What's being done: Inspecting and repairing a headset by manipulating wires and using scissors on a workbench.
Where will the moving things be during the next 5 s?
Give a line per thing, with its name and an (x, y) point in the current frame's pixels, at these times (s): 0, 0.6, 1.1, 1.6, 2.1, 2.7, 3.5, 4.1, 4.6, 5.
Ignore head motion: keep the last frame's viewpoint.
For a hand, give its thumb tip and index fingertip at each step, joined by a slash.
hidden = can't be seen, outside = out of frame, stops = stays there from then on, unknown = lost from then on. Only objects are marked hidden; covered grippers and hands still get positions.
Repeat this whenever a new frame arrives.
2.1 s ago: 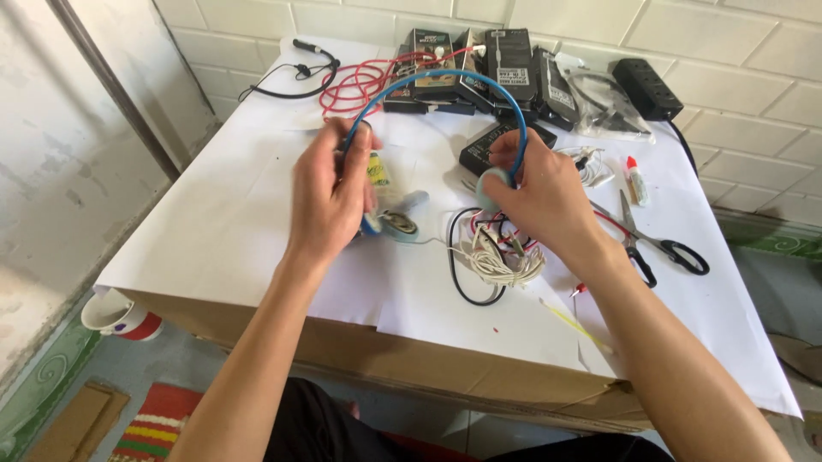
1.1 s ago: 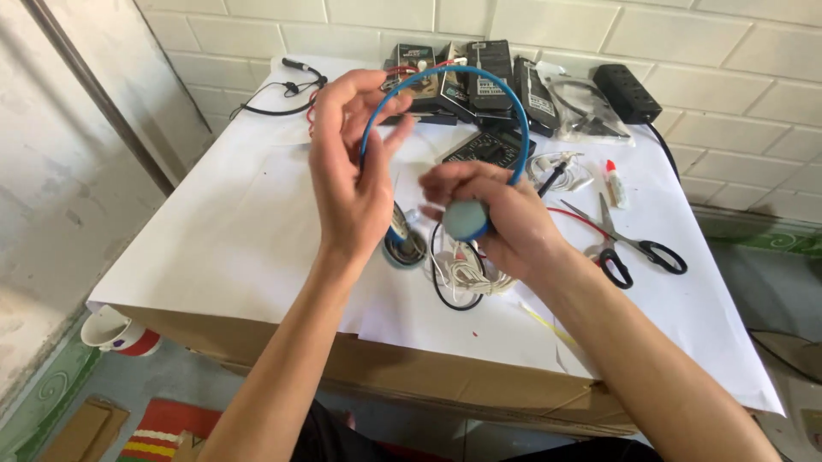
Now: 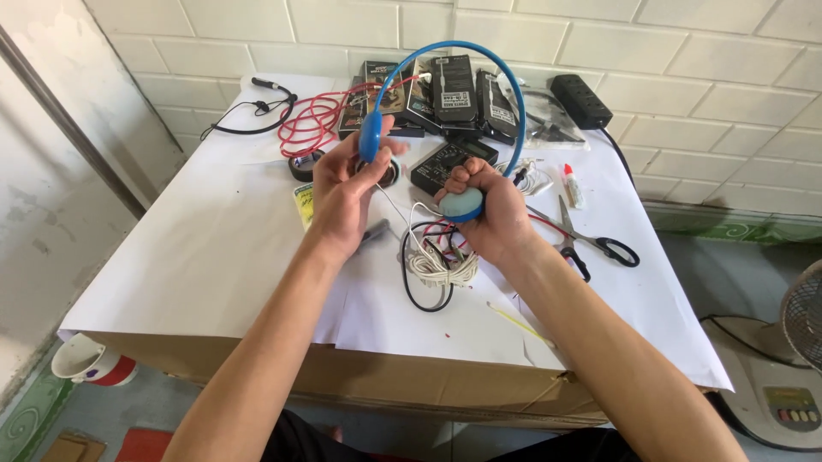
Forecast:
blue headset with white cable: (443, 135) (462, 142) (452, 137) (438, 139) (424, 153) (417, 176) (438, 146) (415, 152) (377, 120) (372, 136)
left hand: (386, 148)/(388, 124) (428, 181)/(421, 155) (397, 164)/(409, 143) (371, 145)/(395, 130) (399, 164)/(389, 151) (394, 166)/(387, 145) (373, 149)/(400, 143) (354, 139)/(376, 135) (304, 125)/(346, 134) (321, 128)/(376, 144)
right hand: (466, 181)/(474, 164) (478, 173)/(487, 160) (465, 170)/(467, 158) (424, 185)/(427, 161) (415, 199)/(412, 170) (440, 204)/(429, 173) (453, 180)/(447, 162) (445, 225)/(422, 187) (445, 199)/(448, 191) (435, 208)/(439, 202)

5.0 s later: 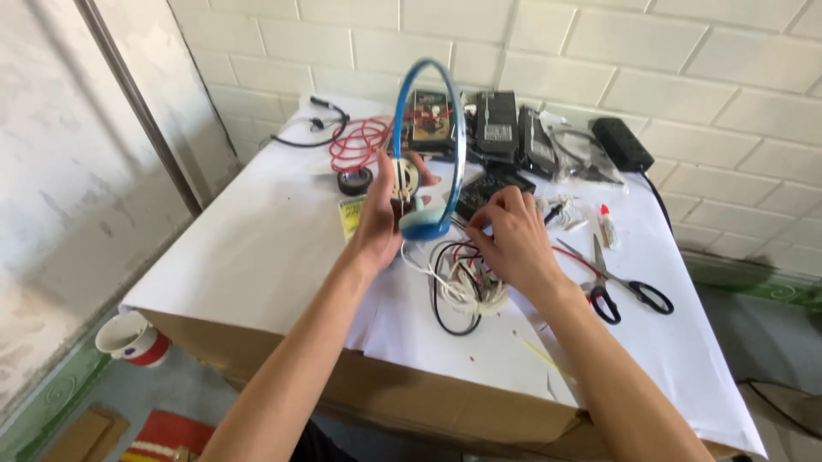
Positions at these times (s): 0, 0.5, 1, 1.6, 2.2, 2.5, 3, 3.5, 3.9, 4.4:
blue headset with white cable: (424, 160) (438, 191) (446, 199) (457, 209) (463, 226) (463, 236) (449, 259) stops
metal tweezers: (462, 225) (526, 189) (600, 147) (618, 219) (619, 227) (620, 232) (621, 240) stops
yellow-labelled pack of cotton swabs: (351, 217) (351, 217) (351, 217) (351, 217) (351, 217) (351, 217) (351, 217) (356, 230) (339, 229) (342, 274)
left hand: (378, 149)/(425, 167) (380, 161)/(419, 183) (399, 159)/(429, 169) (413, 170)/(428, 186) (432, 186)/(432, 189) (422, 193)/(417, 196) (342, 160)/(339, 167) (360, 248)/(350, 218) (333, 241)/(333, 231) (365, 295)/(367, 281)
right hand: (470, 232)/(475, 227) (508, 179)/(490, 179) (602, 157)/(598, 159) (617, 205)/(624, 199) (598, 205)/(603, 187) (598, 212)/(605, 204) (627, 194)/(629, 195) (675, 151)/(677, 160) (505, 337)/(499, 311) (379, 287)/(370, 275)

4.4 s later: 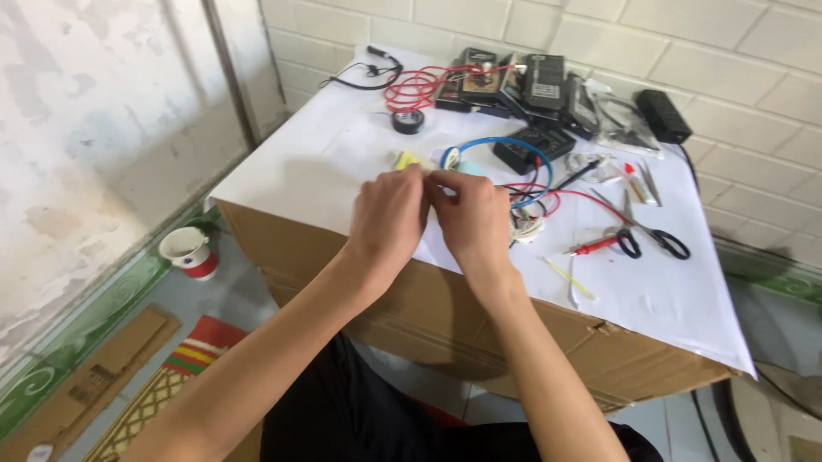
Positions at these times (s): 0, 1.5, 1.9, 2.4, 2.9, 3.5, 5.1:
yellow-labelled pack of cotton swabs: (407, 164) (481, 252) (457, 199) (479, 248) (386, 125) (358, 156) (358, 156)
yellow cotton swab: hidden hidden hidden (547, 223) (588, 193) (566, 133) hidden
left hand: (417, 200)/(419, 189) (494, 263)/(500, 207) (466, 163)/(476, 148) (504, 212)/(503, 202) (393, 146)/(400, 92) (463, 160)/(454, 159) (469, 137)/(478, 143)
right hand: (431, 191)/(424, 181) (556, 221)/(547, 208) (634, 176)/(613, 158) (522, 219)/(516, 217) (592, 162)/(595, 128) (578, 118)/(574, 122) unknown

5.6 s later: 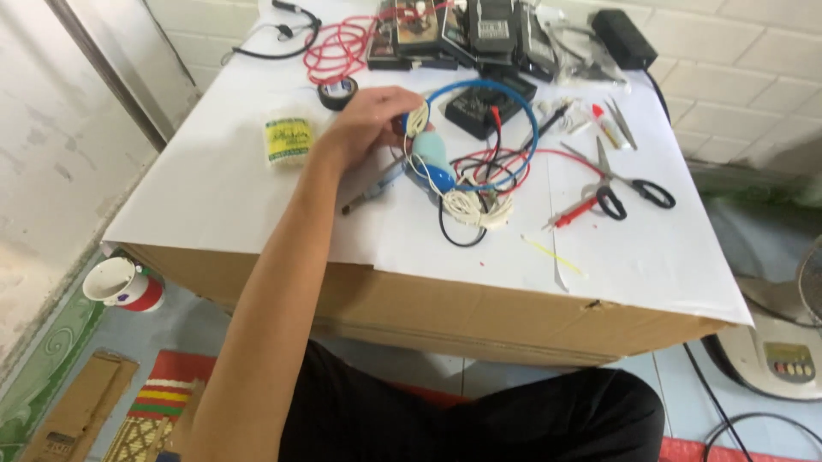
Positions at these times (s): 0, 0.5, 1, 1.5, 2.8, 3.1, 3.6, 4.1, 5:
blue headset with white cable: (465, 139) (470, 143) (447, 150) (448, 144) (482, 65) (507, 78) (501, 92) (512, 98) (513, 98)
yellow cotton swab: hidden hidden hidden hidden (499, 78) (469, 93) (454, 115) (460, 97) (469, 108)
orange utility knife: hidden hidden (481, 39) (216, 52) (211, 130) stops
left hand: (421, 101)/(429, 103) (425, 104)/(430, 107) (416, 119)/(424, 122) (426, 118)/(422, 121) (409, 95)/(427, 77) (418, 101)/(437, 83) (423, 107)/(439, 90) (432, 100)/(443, 88) (429, 111)/(443, 101)

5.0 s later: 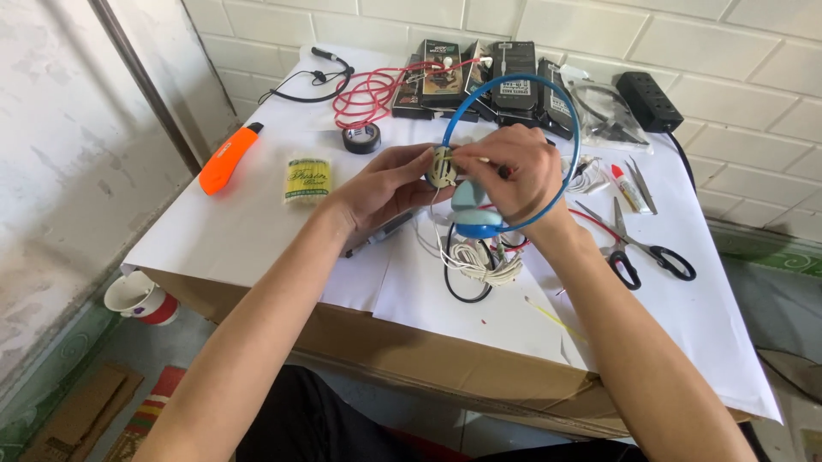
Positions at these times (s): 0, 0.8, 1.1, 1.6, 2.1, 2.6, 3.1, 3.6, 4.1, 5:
blue headset with white cable: (498, 160) (494, 169) (498, 161) (498, 157) (501, 166) (503, 172) (508, 173) (521, 166) (494, 178) (484, 178)
yellow cotton swab: (467, 159) (452, 165) (457, 163) (469, 159) (474, 173) (480, 167) (483, 175) (498, 138) (481, 135) hidden
left hand: (432, 157)/(448, 147) (431, 160)/(446, 151) (429, 154)/(448, 148) (434, 156)/(454, 145) (438, 159)/(459, 152) (444, 175)/(465, 156) (449, 178)/(465, 159) (455, 146)/(452, 122) (440, 144)/(465, 115) (446, 149)/(458, 129)
right hand: (460, 165)/(457, 162) (455, 167)/(451, 162) (449, 166)/(448, 160) (457, 170)/(455, 161) (453, 184)/(455, 171) (459, 183)/(459, 175) (461, 188)/(461, 182) (465, 159)/(463, 147) (449, 150)/(449, 139) (461, 145)/(464, 145)

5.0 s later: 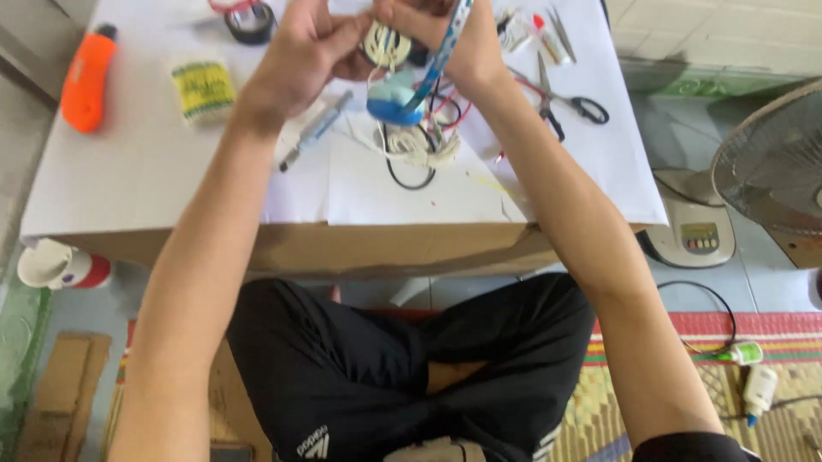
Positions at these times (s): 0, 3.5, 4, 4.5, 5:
blue headset with white cable: (414, 54) outside outside (437, 6) (489, 5)
right hand: (382, 16)/(385, 15) outside outside outside outside

